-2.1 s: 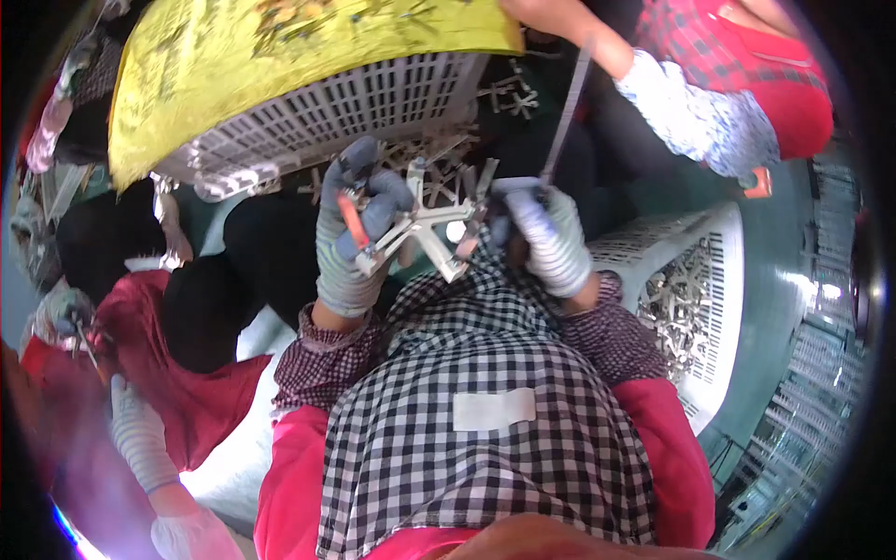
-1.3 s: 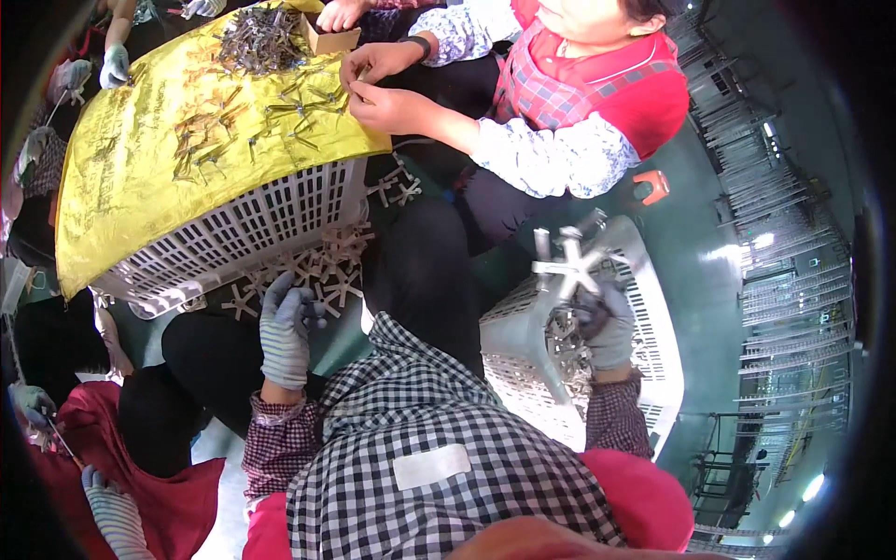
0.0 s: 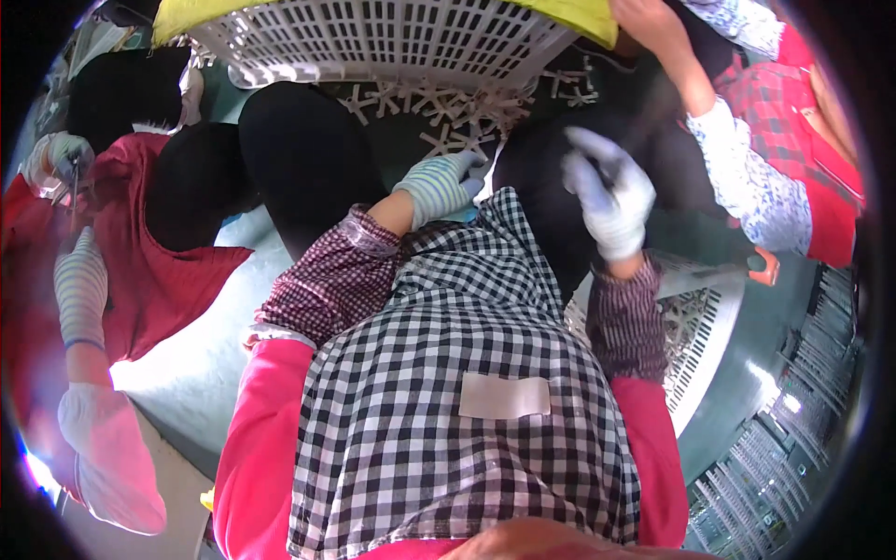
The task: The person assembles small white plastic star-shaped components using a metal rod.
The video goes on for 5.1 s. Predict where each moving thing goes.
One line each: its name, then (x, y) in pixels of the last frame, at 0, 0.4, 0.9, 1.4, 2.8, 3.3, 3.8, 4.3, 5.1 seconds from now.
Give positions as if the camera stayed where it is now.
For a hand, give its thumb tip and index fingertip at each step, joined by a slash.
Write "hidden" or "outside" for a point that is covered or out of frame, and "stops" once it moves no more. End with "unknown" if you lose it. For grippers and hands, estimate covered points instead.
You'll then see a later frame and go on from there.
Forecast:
long metal screwdriver: hidden (546, 68) (580, 59) (652, 80) (536, 5) (542, 18) (529, 26) (493, 17) (520, 43)
white plastic star: hidden hidden hidden (483, 97) (465, 103) (480, 104) (482, 107) (472, 117) (501, 128)
left hand: (477, 183)/(475, 163) (473, 206)/(464, 189) (442, 167)/(437, 152) (448, 105)/(450, 89) (116, 193)/(118, 175) (110, 191)/(123, 171) (105, 202)/(108, 182) (105, 196)/(110, 178) (127, 190)/(131, 171)
right hand: (578, 161)/(583, 139) (516, 98)/(513, 81) (535, 85)/(526, 70) (564, 86)/(557, 94) (485, 77)/(476, 60) (495, 77)/(488, 62) (488, 78)/(485, 69) (479, 89)/(475, 80) (506, 101)/(501, 91)

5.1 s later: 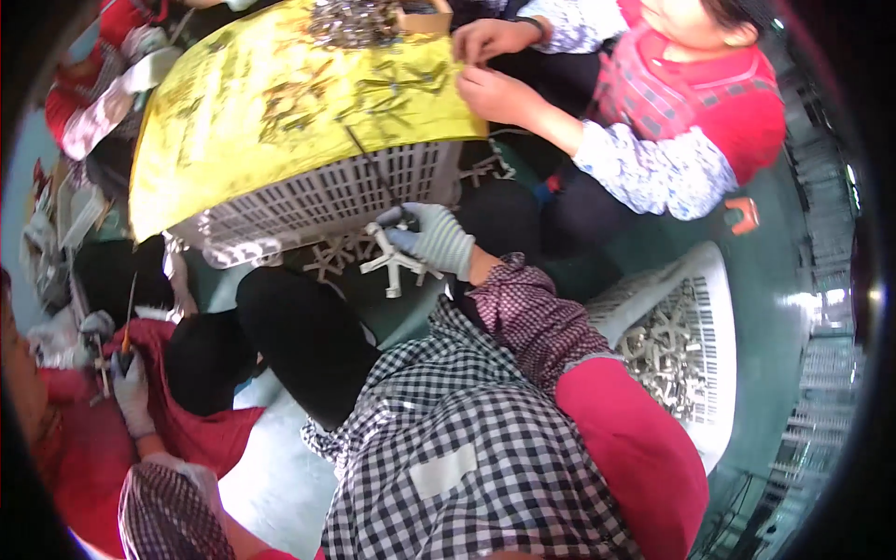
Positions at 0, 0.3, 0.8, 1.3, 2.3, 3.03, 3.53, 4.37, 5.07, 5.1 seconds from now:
long metal screwdriver: (378, 179) (379, 180) (371, 175) (378, 178) hidden (315, 130) (303, 132) (314, 150) (302, 150) (303, 147)
white plastic star: (391, 258) (384, 260) (372, 267) (374, 271) (346, 247) (319, 230) (325, 232) (339, 243) (343, 268) (342, 267)
small metal clip: hidden hidden hidden hidden hidden hidden (335, 192) (366, 222) (335, 198) (336, 197)
left hand: (129, 366)/(129, 350) (121, 388)/(121, 373) (172, 420)/(166, 409) (163, 380)/(154, 376) (329, 214)/(344, 191) (312, 206)/(314, 193) (320, 208)/(318, 183) (348, 252)/(337, 206) (314, 236)/(326, 209) (310, 233)/(319, 206)
right hand: (385, 234)/(380, 227) (381, 236)/(373, 226) (372, 242)/(361, 234) (374, 246)/(366, 235) (357, 226)/(352, 215) (344, 112)/(336, 110) (330, 182)/(328, 175) (342, 211)/(343, 203) (342, 225)/(345, 213) (338, 225)/(344, 214)

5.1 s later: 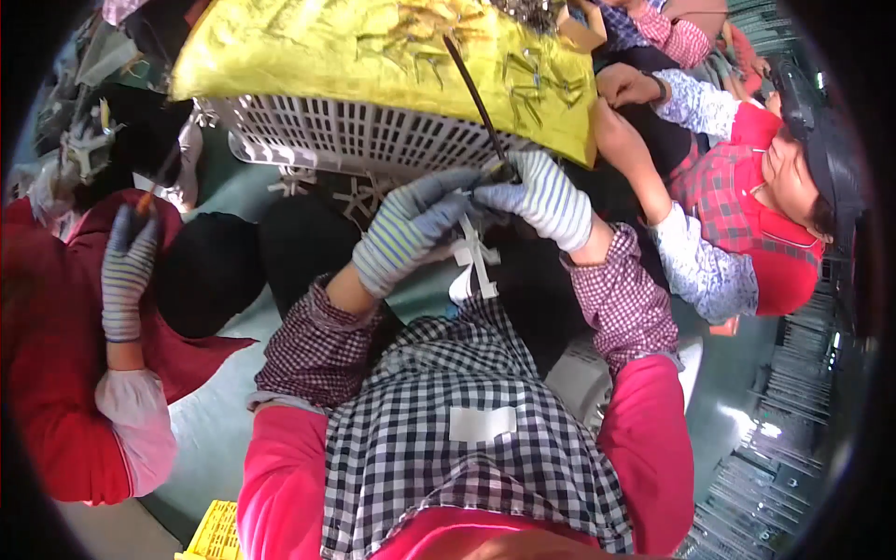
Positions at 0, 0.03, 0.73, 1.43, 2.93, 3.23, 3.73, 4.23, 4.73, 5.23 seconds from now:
long metal screwdriver: (482, 111) (483, 109) (471, 116) (474, 124) (578, 259) (575, 265) (575, 265) (563, 304) (557, 325) (555, 323)
white plastic star: (472, 242) (473, 240) (450, 248) (452, 254) (449, 269) (447, 274) (447, 274) (447, 321) (446, 355) (445, 351)
small metal clip: (487, 172) (488, 172) (477, 198) (486, 198) (487, 228) (485, 236) (486, 235) (480, 274) (474, 313) (477, 309)
left hand: (466, 200)/(477, 178) (464, 195)/(473, 172) (463, 193)/(478, 188) (471, 210)/(480, 197) (458, 222)/(471, 213) (458, 230)/(470, 221) (458, 230)/(470, 219) (461, 283)/(471, 278) (451, 327)/(473, 312) (457, 321)/(472, 313)
right hand: (485, 201)/(484, 190) (482, 199)/(483, 190) (483, 207)/(483, 187) (480, 206)/(487, 172) (635, 286)/(629, 263) (633, 295)/(628, 272) (632, 294)/(627, 270) (623, 327)/(613, 301) stops

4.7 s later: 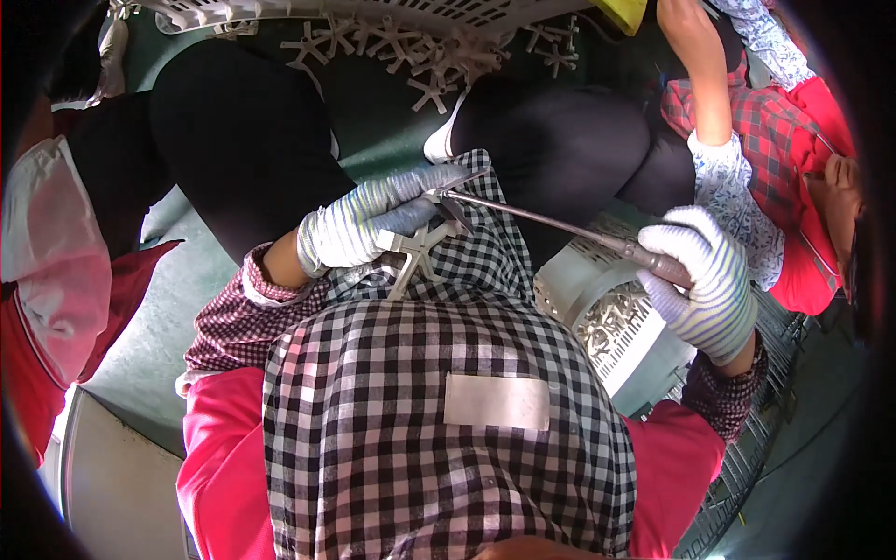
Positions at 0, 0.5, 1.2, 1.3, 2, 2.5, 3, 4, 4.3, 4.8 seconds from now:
long metal screwdriver: (574, 230) (573, 227) (571, 232) (572, 228) (563, 232) (562, 222) (560, 231) (557, 227) (550, 233) (550, 225)
small metal clip: (458, 189) (463, 186) (460, 183) (462, 180) (447, 183) (445, 179) (443, 177) (450, 186) (447, 187) (451, 176)
left hand: (426, 209)/(456, 186) (435, 202)/(456, 189) (436, 201)/(448, 186) (437, 200)/(450, 186) (426, 203)/(440, 189) (426, 207)/(442, 191) (426, 198)/(445, 187) (434, 213)/(449, 191) (428, 221)/(441, 203) (433, 208)/(449, 186)
right hand: (656, 273)/(655, 237) (660, 269)/(657, 235) (643, 281)/(648, 234) (651, 274)/(651, 236) (631, 293)/(621, 257) (641, 271)/(626, 225) (636, 277)/(628, 229) (626, 263)/(609, 204) (602, 265)/(590, 213) (604, 254)/(581, 243)

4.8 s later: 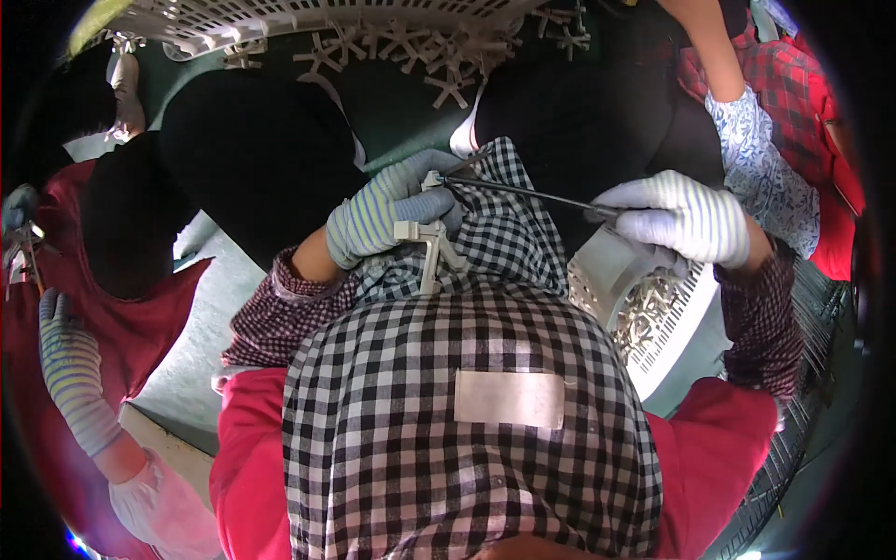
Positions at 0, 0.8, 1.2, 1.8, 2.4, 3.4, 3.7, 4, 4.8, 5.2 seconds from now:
long metal screwdriver: (571, 203) outside outside outside outside outside outside outside outside outside
white plastic star: (435, 235) (438, 120) (372, 46) (396, 54) (394, 50) (422, 79) (428, 84) (437, 93) (442, 112) (443, 117)
small metal clip: (465, 164) (372, 70) (311, 21) (327, 10) (324, 15) (348, 101) (360, 124) (376, 131) (419, 151) (439, 162)
small metal clip with red tip: hidden hidden hidden hidden hidden (476, 26) (486, 33) (507, 51) (519, 44) (507, 44)
left hand: (450, 197)/(466, 174) (461, 79)/(467, 57) (330, 4)/(372, 1) (366, 9)/(399, 6) outside/(411, 3) (414, 22)/(426, 4) (436, 33)/(447, 13) (469, 83)/(456, 39) (444, 52)/(456, 34) (461, 60)/(468, 39)
right hand: (628, 227)/(605, 220) (514, 53)/(500, 35) outside outside outside (468, 6)/outside (474, 12)/(467, 7) (481, 30)/(487, 26) (502, 28)/(496, 17) (488, 37)/(477, 22)

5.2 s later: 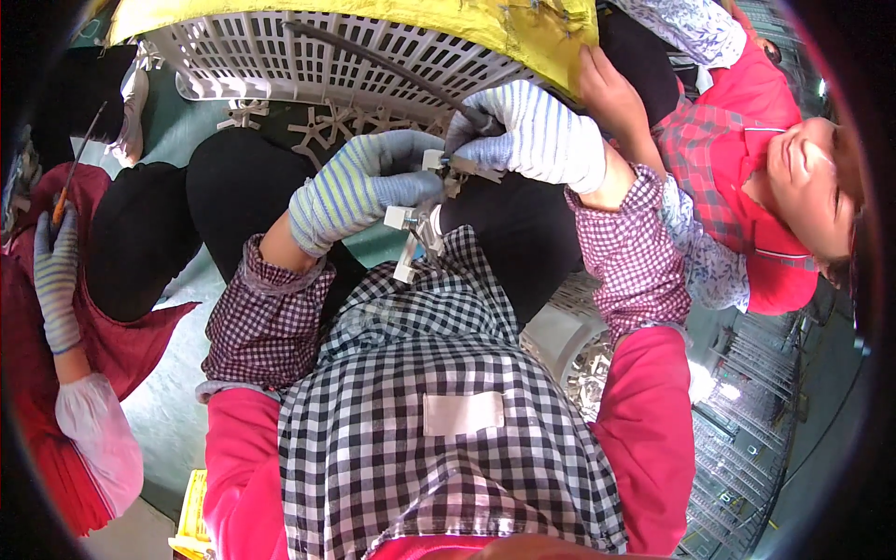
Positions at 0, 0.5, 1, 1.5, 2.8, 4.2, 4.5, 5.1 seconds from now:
long metal screwdriver: (409, 76) (422, 63) (401, 75) (550, 122) (555, 221) (567, 224) (560, 217) (558, 231)
white plastic star: (424, 220) (417, 215) (421, 223) (413, 220) (411, 238) (404, 246) (406, 246) (402, 257)
small metal clip: (419, 252) (415, 247) (416, 255) (392, 224) (390, 237) (400, 250) (401, 245) (396, 256)
small metal clip with red tip: (473, 168) (467, 162) (466, 171) (444, 153) (445, 179) (454, 194) (450, 187) (447, 203)
left hand: (443, 183)/(447, 159) (442, 173)/(445, 146) (440, 188)/(446, 163) (422, 174)/(432, 152) (423, 193)/(433, 171) (432, 207)/(437, 188) (427, 204)/(434, 187) (424, 216)/(433, 201)
right hand: (462, 164)/(455, 147) (454, 158)/(457, 126) (449, 173)/(454, 118) (545, 169)/(516, 122) (628, 277)/(631, 241) (643, 266)/(640, 229) (635, 258)/(629, 212) (624, 256)/(619, 230)

